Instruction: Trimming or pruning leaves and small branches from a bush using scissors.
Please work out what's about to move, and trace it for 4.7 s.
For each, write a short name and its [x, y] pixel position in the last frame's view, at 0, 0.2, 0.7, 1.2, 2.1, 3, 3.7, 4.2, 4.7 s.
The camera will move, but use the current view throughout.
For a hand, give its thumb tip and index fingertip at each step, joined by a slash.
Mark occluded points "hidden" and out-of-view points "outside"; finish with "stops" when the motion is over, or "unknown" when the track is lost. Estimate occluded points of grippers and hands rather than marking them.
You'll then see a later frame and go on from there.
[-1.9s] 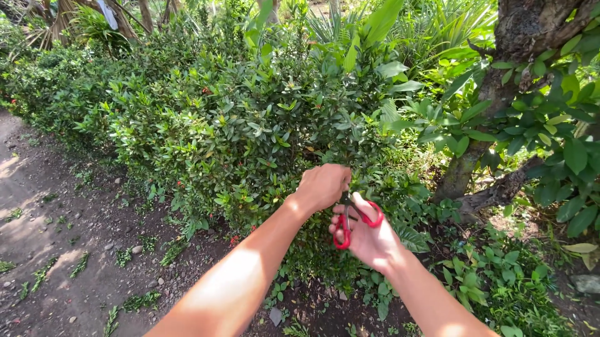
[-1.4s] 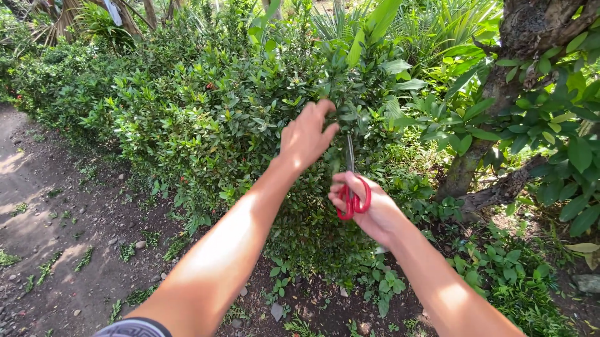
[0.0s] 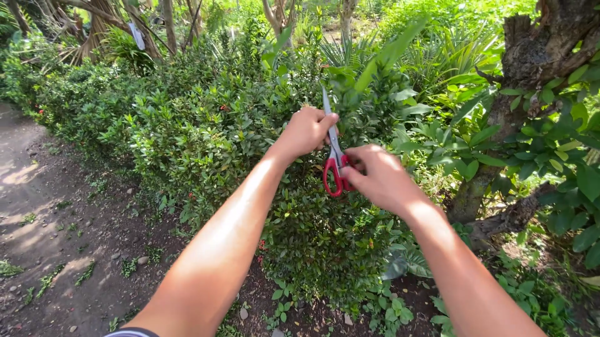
red-handled scissors: [336, 153] [335, 145] [348, 128] [341, 113] [282, 109] [315, 79] [307, 85] [270, 62] [217, 78]
left hand: [339, 116]/[335, 133] [334, 107]/[333, 127] [333, 98]/[338, 119] [247, 95]/[234, 90] [247, 106]/[245, 107] [255, 134]/[246, 123] [257, 145]/[247, 138] [242, 136]/[245, 135] [197, 126]/[212, 128]
right hand: [343, 175]/[353, 162] [371, 153]/[373, 134] [363, 156]/[357, 126] [360, 128]/[351, 113] [307, 116]/[302, 106] [328, 113]/[327, 76] [322, 90]/[325, 87] [275, 75]/[285, 62] [217, 89]/[240, 86]

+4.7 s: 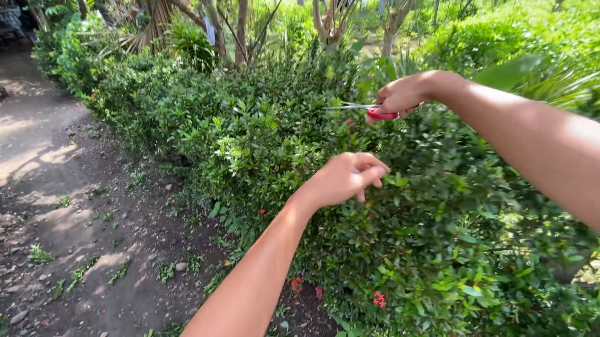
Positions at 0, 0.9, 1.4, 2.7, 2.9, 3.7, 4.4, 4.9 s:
red-handled scissors: [367, 108] [384, 66] [373, 75] [365, 92] [363, 84] [367, 90] [360, 109] [358, 118]
left hand: [382, 170]/[385, 171] [324, 101]/[324, 103] [342, 100]/[342, 95] [342, 119]/[347, 118] [344, 120]/[347, 114] [343, 130]/[347, 127] stops
right hand: [370, 120]/[387, 118] [388, 76]/[395, 67] [371, 83]/[384, 82] [380, 99]/[377, 101] [373, 92]/[366, 92] [368, 112]/[380, 95] [365, 112]/[378, 112] [368, 120]/[376, 118]

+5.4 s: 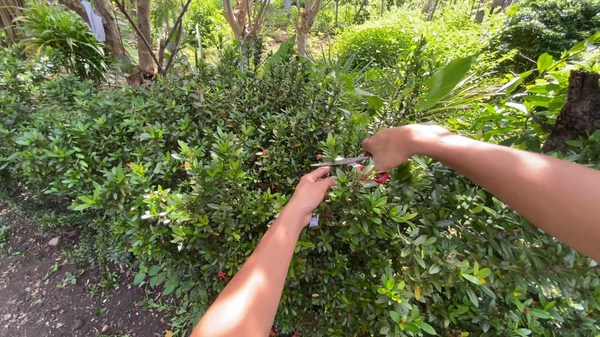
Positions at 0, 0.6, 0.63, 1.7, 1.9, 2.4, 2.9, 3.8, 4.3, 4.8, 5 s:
red-handled scissors: [358, 161] [362, 145] [362, 144] [382, 139] [384, 120] [368, 97] [371, 140] [284, 199] [241, 169] stops
small white printed paper slip: [313, 221] hidden hidden hidden [335, 182] [311, 166] [281, 194] [218, 275] hidden hidden hidden
left hand: [334, 181]/[329, 168] [320, 156]/[325, 153] [322, 153]/[328, 151] [389, 155]/[388, 159] [348, 133]/[360, 147] [289, 117]/[316, 123] [280, 132]/[298, 158] [258, 211]/[263, 230] [228, 172]/[232, 196] [226, 167]/[237, 192] [225, 173]/[237, 191]
right hand: [381, 168]/[381, 160] [362, 158]/[375, 153] [364, 156]/[375, 152] [394, 127]/[394, 136] [404, 112]/[405, 125] [391, 88]/[396, 109] [403, 144]/[417, 180] [317, 200]/[311, 228] [261, 167]/[255, 189] [259, 172]/[246, 188] [256, 173]/[246, 192]

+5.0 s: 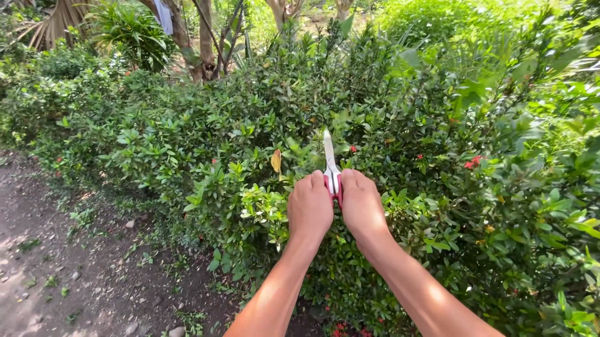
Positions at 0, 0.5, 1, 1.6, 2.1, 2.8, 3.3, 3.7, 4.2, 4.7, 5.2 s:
red-handled scissors: [333, 170] [351, 175] [309, 189] [302, 181] [307, 183] [383, 174] [376, 203] [346, 202] [350, 203] [361, 184] [359, 187]
small white printed paper slip: hidden hidden [269, 256] [283, 251] hidden hidden hidden hidden hidden hidden hidden
left hand: [314, 171]/[323, 189] [333, 178]/[336, 210] [287, 195]/[289, 220] [284, 183]/[304, 202] [290, 184]/[304, 208] [366, 174]/[371, 201] [352, 207]/[349, 241] [330, 206]/[336, 232] [332, 201]/[337, 222] [341, 186]/[350, 210] [344, 190]/[347, 219]
right hand: [347, 172]/[336, 191] [368, 186]/[359, 206] [337, 191]/[324, 215] [318, 183]/[304, 202] [323, 183]/[315, 203] [395, 184]/[381, 201] [410, 211]/[386, 216] [366, 210]/[346, 217] [368, 209]/[346, 218] [382, 188]/[363, 199] [375, 197]/[355, 207]

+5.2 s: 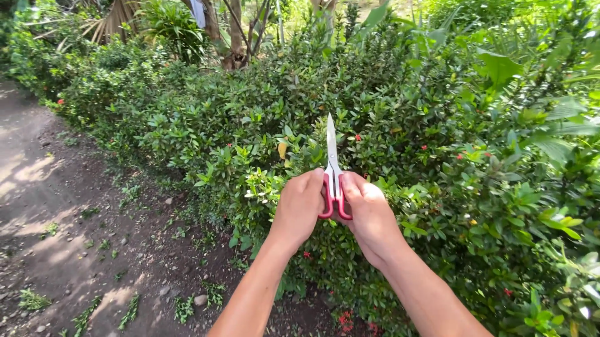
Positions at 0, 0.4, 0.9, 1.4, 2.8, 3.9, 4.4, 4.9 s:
red-handled scissors: [333, 168] [272, 158] [226, 174] [239, 159] [245, 128] [238, 130] [240, 132] [240, 109]
left hand: [318, 170]/[322, 198] [248, 166]/[253, 192] [214, 176]/[223, 192] [227, 158]/[236, 174] [234, 125]/[242, 140] [200, 124]/[210, 147] [217, 128]/[219, 144] [235, 111]/[237, 127]
right hand: [345, 178]/[329, 187] [295, 157]/[274, 166] [239, 175]/[228, 180] [249, 162]/[240, 168] [251, 134]/[242, 130] [243, 123]/[232, 128] [247, 125]/[237, 134] [241, 113]/[235, 120]

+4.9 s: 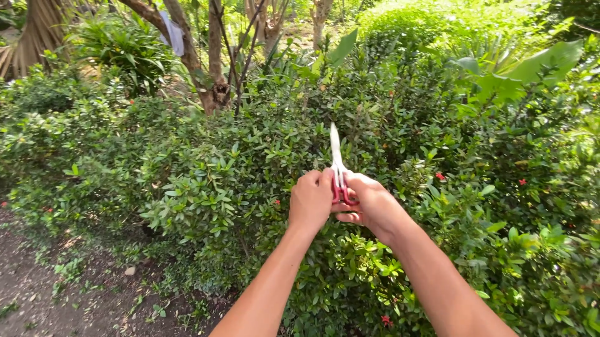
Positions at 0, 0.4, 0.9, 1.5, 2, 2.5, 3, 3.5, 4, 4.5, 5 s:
red-handled scissors: [337, 166] [340, 165] [346, 170] [345, 172] [352, 177] [352, 167] [334, 164] [306, 162] [294, 150] stops
left hand: [328, 169]/[327, 190] [334, 170]/[334, 189] [334, 174]/[331, 194] [332, 170]/[335, 198] [342, 183]/[337, 203] [340, 176]/[340, 197] [312, 174]/[317, 190] [281, 170]/[294, 183] [272, 152]/[285, 164] [277, 151]/[288, 165] [282, 148]/[285, 167]
right hand: [347, 173]/[333, 183] [352, 175]/[341, 192] [371, 175]/[357, 188] [356, 161]/[342, 173] [361, 164]/[347, 175] [358, 158]/[335, 165] [344, 174]/[333, 179] [328, 170]/[332, 185] [312, 160]/[301, 163] [309, 149]/[298, 151] [304, 140]/[284, 143]

